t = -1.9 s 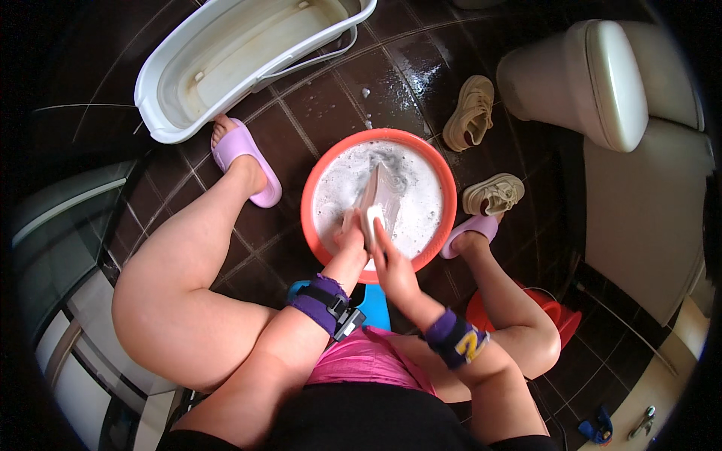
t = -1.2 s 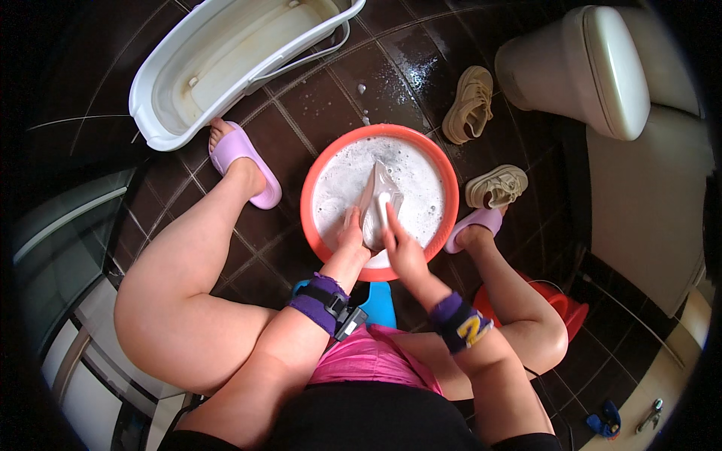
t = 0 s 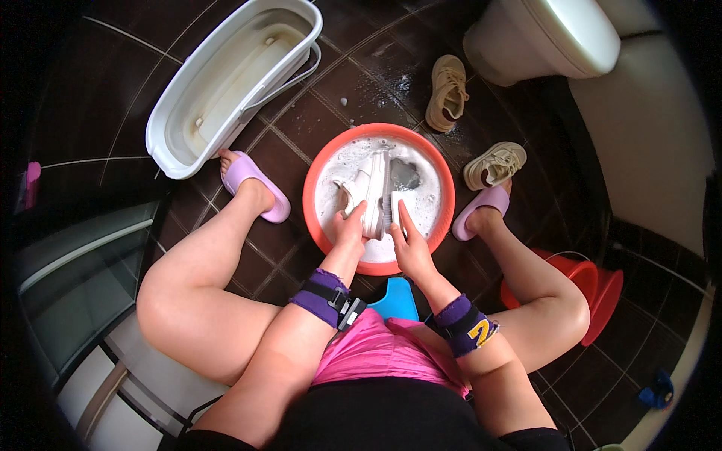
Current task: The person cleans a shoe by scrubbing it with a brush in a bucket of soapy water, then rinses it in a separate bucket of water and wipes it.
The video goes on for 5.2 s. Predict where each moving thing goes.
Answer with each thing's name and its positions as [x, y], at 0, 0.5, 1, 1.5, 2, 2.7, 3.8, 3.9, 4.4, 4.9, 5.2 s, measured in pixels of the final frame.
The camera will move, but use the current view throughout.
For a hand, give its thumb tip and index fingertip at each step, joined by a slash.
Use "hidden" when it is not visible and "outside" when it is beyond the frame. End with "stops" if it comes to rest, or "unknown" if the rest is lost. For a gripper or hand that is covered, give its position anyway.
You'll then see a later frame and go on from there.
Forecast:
white sneaker: [368, 194] [447, 260] [486, 281] [476, 259] [432, 239] [447, 196] [446, 201] [440, 194] [436, 192] [434, 191] [430, 194]
white and blue scrub brush: [398, 213] [474, 271] [508, 281] [498, 254] [488, 242] [456, 230] [470, 191] [454, 215] [448, 225] [443, 220] [448, 189]
left hand: [364, 200]/[358, 204] [446, 290]/[436, 277] [496, 287]/[459, 244] [485, 254]/[464, 214] [413, 239]/[419, 234] [420, 219]/[437, 217] [427, 216]/[448, 218] [414, 214]/[437, 215] [407, 209]/[427, 213] [411, 206]/[428, 210] [411, 212]/[430, 216]
right hand: [394, 223]/[408, 196] [463, 269]/[453, 267] [484, 311]/[498, 265] [475, 289]/[502, 242] [482, 256]/[493, 224] [459, 251]/[460, 223] [467, 205]/[470, 183] [456, 231]/[458, 205] [449, 243]/[452, 212] [445, 238]/[447, 209] [449, 201]/[451, 178]

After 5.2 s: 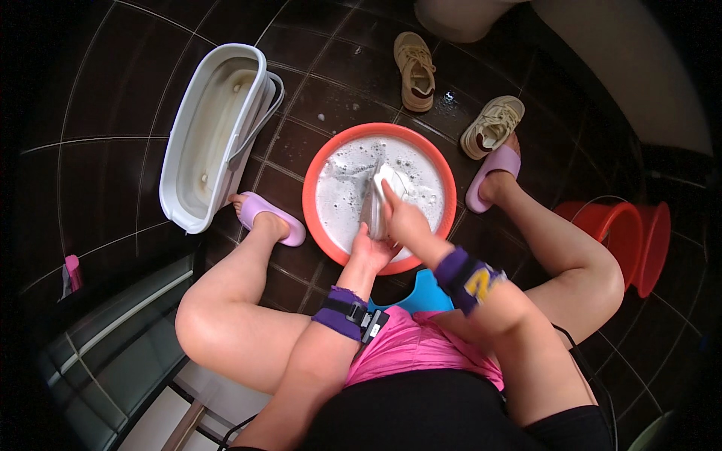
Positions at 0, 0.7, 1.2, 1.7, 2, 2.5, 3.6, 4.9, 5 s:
white sneaker: [381, 200] [383, 183] [390, 191] [372, 212] [380, 211] [385, 211] [320, 264] [296, 328] [290, 331]
white and blue scrub brush: [382, 194] [379, 192] [430, 172] [387, 217] [410, 203] [402, 213] [368, 273] [317, 337] [312, 337]
left hand: [363, 224]/[390, 221] [360, 212]/[384, 207] [361, 215]/[390, 213] [357, 228]/[363, 229] [372, 232]/[354, 227] [367, 230]/[355, 225] [300, 280]/[292, 266] [275, 316]/[282, 300] [266, 318]/[275, 303]
right hand: [386, 207]/[384, 181] [385, 209]/[383, 182] [430, 175]/[433, 155] [391, 238]/[390, 208] [408, 219]/[412, 192] [403, 229]/[405, 202] [366, 287]/[372, 263] [308, 354]/[321, 322] [308, 356]/[315, 323]

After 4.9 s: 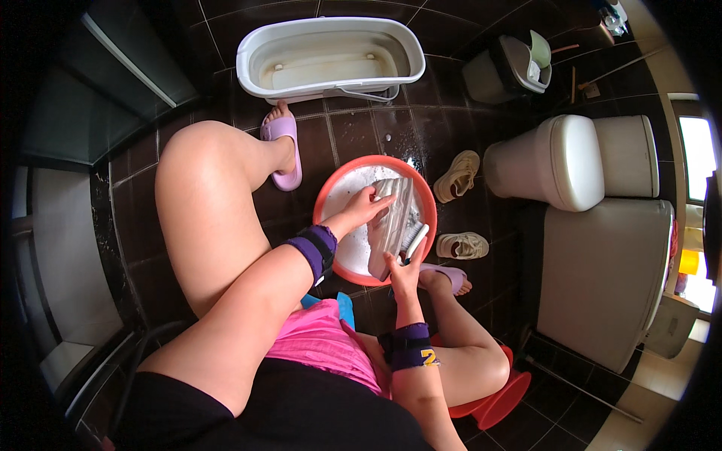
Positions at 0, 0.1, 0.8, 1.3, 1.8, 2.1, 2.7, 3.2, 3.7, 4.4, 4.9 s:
white sneaker: [387, 225] [382, 223] [378, 223] [397, 235] [403, 217] [406, 230] [423, 203] [421, 204] [422, 204] [434, 209] [423, 210]
white and blue scrub brush: [414, 244] [408, 241] [407, 239] [428, 195] [413, 233] [442, 208] [456, 227] [433, 224] [462, 213] [464, 231] [456, 229]
left hand: [391, 200]/[384, 196] [390, 193]/[385, 193] [360, 172]/[372, 188] [399, 180]/[406, 190] [396, 172]/[407, 183] [406, 179]/[419, 190] [413, 183]/[421, 193] [407, 196]/[421, 206] [420, 205]/[429, 210] [439, 205]/[443, 214] [433, 201]/[424, 202]
right hand: [385, 254]/[421, 235] [381, 256]/[417, 233] [396, 250]/[417, 230] [419, 213]/[431, 189] [408, 239]/[424, 211] [429, 225]/[446, 198] [445, 235]/[457, 220] [431, 230]/[445, 209] [450, 223]/[464, 207] [455, 233]/[464, 223] [456, 236]/[464, 221]

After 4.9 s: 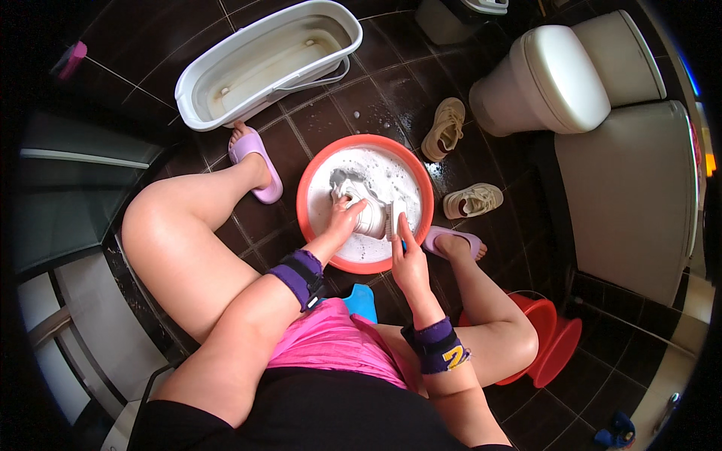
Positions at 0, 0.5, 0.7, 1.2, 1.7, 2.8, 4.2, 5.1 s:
white sneaker: [363, 209] [367, 196] [360, 199] [362, 198] [380, 183] [470, 254] [471, 220] [467, 207]
white and blue scrub brush: [399, 224] [385, 191] [367, 226] [370, 226] [399, 208] [474, 264] [486, 225] [487, 215]
left hand: [368, 198]/[367, 197] [369, 194]/[365, 198] [361, 195]/[358, 203] [361, 191]/[357, 197] [382, 195]/[373, 197] [465, 262]/[475, 257] [466, 226]/[468, 222] [447, 226]/[435, 214]
right hand: [399, 234]/[409, 212] [379, 211]/[387, 188] [368, 237]/[376, 211] [374, 240]/[381, 213] [396, 217]/[401, 201] [472, 274]/[467, 250] [464, 238]/[475, 222] [472, 227]/[474, 224]

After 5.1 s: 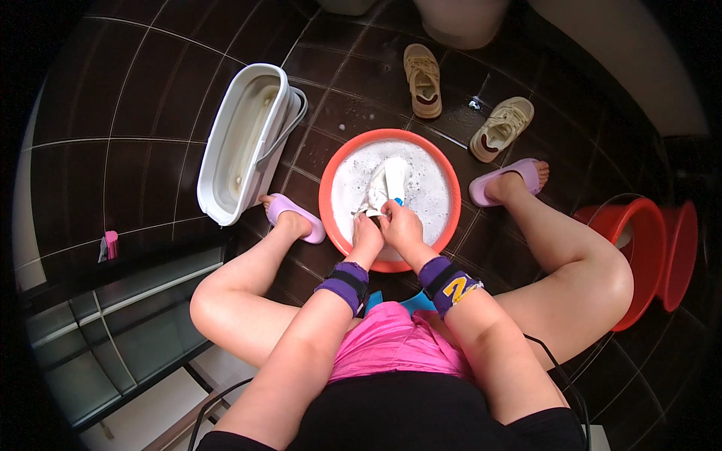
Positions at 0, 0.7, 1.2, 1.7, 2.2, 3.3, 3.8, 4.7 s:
white sneaker: [380, 192] [389, 192] [391, 192] [390, 192] [376, 197] [353, 201] [358, 200] [368, 218]
white and blue scrub brush: [396, 189] [391, 186] [393, 183] [395, 183] [388, 185] [360, 215] [379, 205] [370, 231]
left hand: [379, 221]/[365, 215] [384, 218]/[370, 212] [377, 222]/[372, 221] [383, 219]/[381, 217] [372, 226]/[368, 220] [365, 223]/[361, 227] [359, 245]/[354, 236] [326, 265]/[332, 251]
right hand: [379, 217]/[382, 212] [377, 214]/[383, 212] [378, 211]/[383, 210] [381, 209]/[386, 208] [377, 225]/[385, 204] [371, 243]/[380, 226] [367, 237]/[382, 226] [351, 260]/[357, 254]

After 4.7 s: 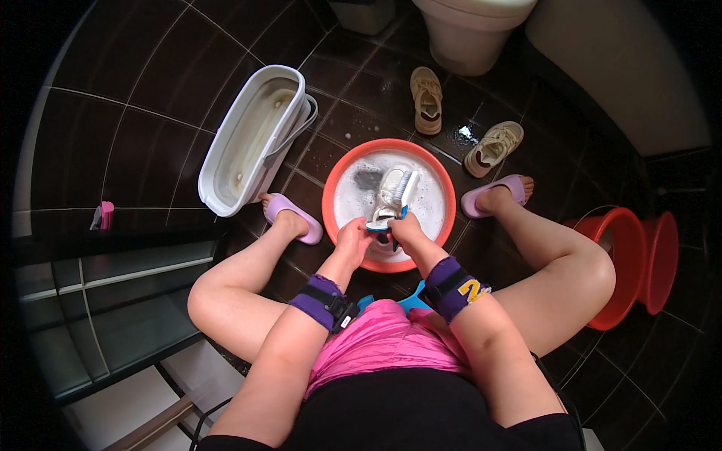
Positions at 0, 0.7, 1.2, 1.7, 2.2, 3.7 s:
white and blue scrub brush: [407, 196] [350, 240] [282, 218] [271, 201] [272, 236] [293, 236]
white insole with blue underside: [378, 228] [334, 257] [295, 244] [298, 243] [281, 223] [302, 222]
left hand: [364, 223]/[367, 215] [329, 221]/[361, 222] [263, 208]/[297, 193] [265, 209]/[294, 196] [260, 209]/[286, 194] [280, 201]/[304, 190]
right hand: [388, 221]/[392, 218] [337, 279]/[346, 272] [293, 239]/[285, 215] [277, 223]/[275, 202] [282, 246]/[279, 221] [306, 243]/[302, 218]

